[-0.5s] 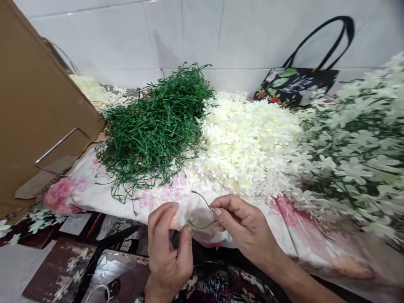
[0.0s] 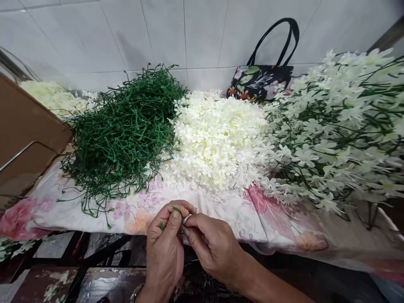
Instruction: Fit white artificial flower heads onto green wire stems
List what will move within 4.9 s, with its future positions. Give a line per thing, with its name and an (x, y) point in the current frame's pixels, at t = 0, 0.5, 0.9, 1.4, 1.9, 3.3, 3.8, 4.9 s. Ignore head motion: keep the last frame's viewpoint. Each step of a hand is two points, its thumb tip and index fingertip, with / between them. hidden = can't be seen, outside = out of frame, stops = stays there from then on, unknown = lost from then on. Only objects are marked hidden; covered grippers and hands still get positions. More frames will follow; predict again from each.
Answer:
green wire stem: (173, 219) (169, 205) (181, 211) (180, 222) (177, 217) (207, 223) (213, 219) (190, 221)
white artificial flower head: hidden hidden (228, 194) (202, 216) (196, 211) (220, 222) (222, 221) (208, 214)
left hand: (186, 205)/(187, 212) (181, 195)/(183, 202) (196, 198)/(195, 210) (199, 212)/(198, 213) (190, 209)/(189, 210) (213, 216)/(221, 222) (214, 217)/(224, 221) (202, 212)/(207, 213)
right hand: (188, 228)/(181, 231) (225, 182)/(222, 184) (232, 194)/(224, 196) (214, 221)/(205, 220) (227, 198)/(227, 204) (230, 200)/(225, 202) (239, 191)/(235, 192) (217, 210)/(207, 203)

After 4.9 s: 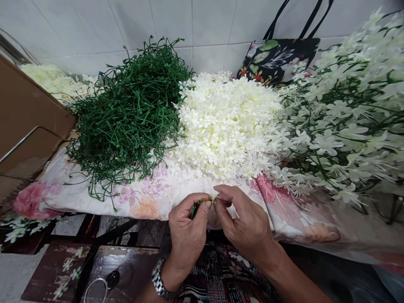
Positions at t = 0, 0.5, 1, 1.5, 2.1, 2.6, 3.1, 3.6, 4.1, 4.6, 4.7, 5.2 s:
green wire stem: (194, 209) (193, 209) (189, 211) (192, 219) (199, 227) (197, 222) (194, 220) stops
white artificial flower head: (213, 202) (213, 208) (209, 211) (216, 211) (216, 216) (214, 213) (209, 212) (208, 208) (208, 210) stops
left hand: (207, 200)/(212, 201) (208, 205)/(212, 207) (205, 208)/(207, 212) (205, 210)/(213, 213) (206, 217)/(223, 216) (205, 212)/(210, 229) (202, 210)/(205, 230) (200, 207)/(206, 224) (202, 209)/(208, 223) (201, 208)/(208, 220) (200, 208)/(207, 221) (201, 208)/(204, 226)
right hand: (222, 199)/(213, 191) (222, 211)/(212, 204) (211, 223)/(211, 197) (219, 212)/(216, 216) (223, 214)/(220, 224) (218, 211)/(215, 221) (212, 209)/(209, 217) (209, 209)/(207, 211) (216, 211)/(209, 210) (215, 208)/(209, 215) (215, 207)/(209, 214) (211, 205)/(206, 212)

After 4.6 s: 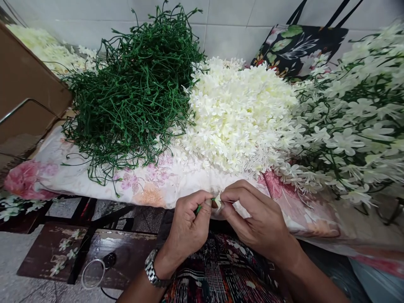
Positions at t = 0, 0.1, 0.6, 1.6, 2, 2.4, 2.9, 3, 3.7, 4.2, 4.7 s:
green wire stem: (199, 209) (198, 209) (201, 209) (190, 209) (194, 208) (200, 203) (195, 203) (192, 202) (199, 187) (199, 207) (198, 210)
white artificial flower head: (218, 199) (218, 199) (215, 199) (213, 206) (213, 200) (221, 202) (219, 212) (196, 233) (206, 213) (202, 242) (193, 243)
white artificial flower head: hidden hidden hidden hidden hidden hidden hidden hidden (206, 164) (212, 182) (216, 186)
left hand: (210, 198)/(216, 211) (210, 198)/(216, 211) (210, 198)/(213, 216) (207, 201)/(208, 216) (208, 197)/(208, 215) (210, 200)/(212, 186) (193, 179)/(201, 180) (196, 177)/(203, 179) (201, 169)/(206, 169) (210, 185)/(214, 183) (219, 189)/(215, 185)
right hand: (227, 199)/(221, 205) (226, 198)/(221, 204) (221, 196)/(216, 202) (226, 209)/(217, 205) (221, 198)/(215, 206) (230, 200)/(225, 207) (234, 217)/(224, 213) (249, 199)/(238, 194) (252, 185)/(246, 190) (254, 186)/(246, 188) (244, 181)/(241, 187)

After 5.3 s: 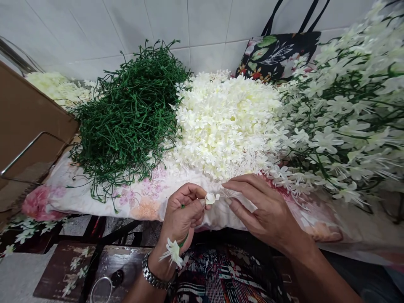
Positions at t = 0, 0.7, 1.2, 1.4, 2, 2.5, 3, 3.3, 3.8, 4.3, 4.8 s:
green wire stem: (187, 224) (195, 225) (193, 233) (192, 233) (188, 226) (192, 225) (200, 230) (201, 232) (199, 235) stops
white artificial flower head: (174, 252) (196, 270) (195, 278) (194, 275) (192, 264) (195, 262) (203, 270) (200, 272) (202, 273) (198, 273) (197, 268)
white artificial flower head: (211, 199) (217, 205) (208, 207) (206, 202) (199, 198) (203, 199) (212, 201) (213, 201) (211, 204) stops
left hand: (210, 199)/(204, 198) (216, 208)/(217, 212) (205, 205)/(206, 210) (199, 202)/(199, 205) (199, 197)/(198, 199) (202, 197)/(200, 200) (212, 199)/(209, 205) (215, 199)/(210, 203) (211, 202)/(210, 206) (213, 203)/(210, 204) (212, 202)/(207, 204)
right hand: (229, 196)/(221, 189) (225, 203)/(221, 208) (216, 209)/(211, 209) (225, 201)/(221, 204) (228, 196)/(227, 207) (240, 198)/(234, 199) (221, 205)/(219, 206) (220, 200)/(217, 201) (217, 203)/(213, 205) (217, 205)/(214, 208) (216, 205)/(211, 208)

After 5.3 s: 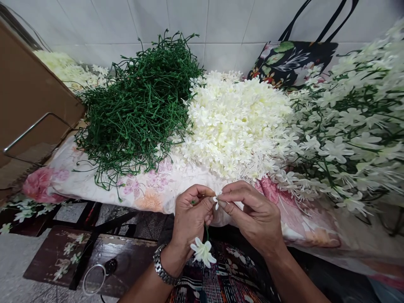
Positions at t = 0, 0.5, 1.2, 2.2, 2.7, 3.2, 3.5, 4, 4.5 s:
green wire stem: (205, 223) (209, 227) (200, 226) (198, 219) (214, 223) (212, 210) (211, 211) (208, 220) (209, 221)
white artificial flower head: (203, 252) (222, 262) (200, 261) (198, 256) (227, 258) (220, 237) (220, 244) (215, 244) (219, 248)
white artificial flower head: (217, 200) (219, 203) (212, 204) (224, 204) (222, 200) (223, 201) (220, 201) (218, 198) (216, 196)
left hand: (221, 195)/(213, 198) (215, 200)/(217, 201) (212, 198)/(209, 202) (207, 200)/(209, 195) (218, 207)/(218, 204) (216, 194)/(211, 194) (217, 197)/(213, 197) (215, 194)/(215, 197) (211, 193)/(215, 197)

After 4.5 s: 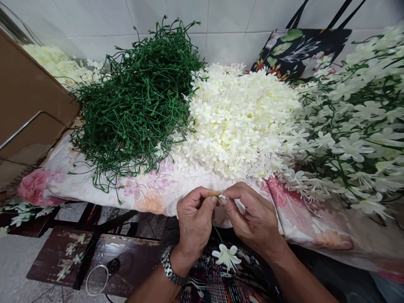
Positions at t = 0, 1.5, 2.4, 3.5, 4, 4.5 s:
green wire stem: (215, 226) (213, 229) (216, 233) (223, 231) stops
white artificial flower head: (227, 256) (222, 255) (228, 266) (246, 251) (243, 261) (237, 264)
white artificial flower head: (222, 199) (220, 201) (224, 201) (230, 206) (228, 205) (226, 202)
left hand: (216, 196)/(220, 199) (221, 197)/(218, 198) (219, 199)/(225, 205) (222, 201)/(225, 209) stops
right hand: (225, 197)/(221, 203) (232, 201)/(224, 202) (233, 202)/(227, 209) (241, 210)/(234, 208) (238, 203)/(228, 207) (234, 200)/(226, 205)

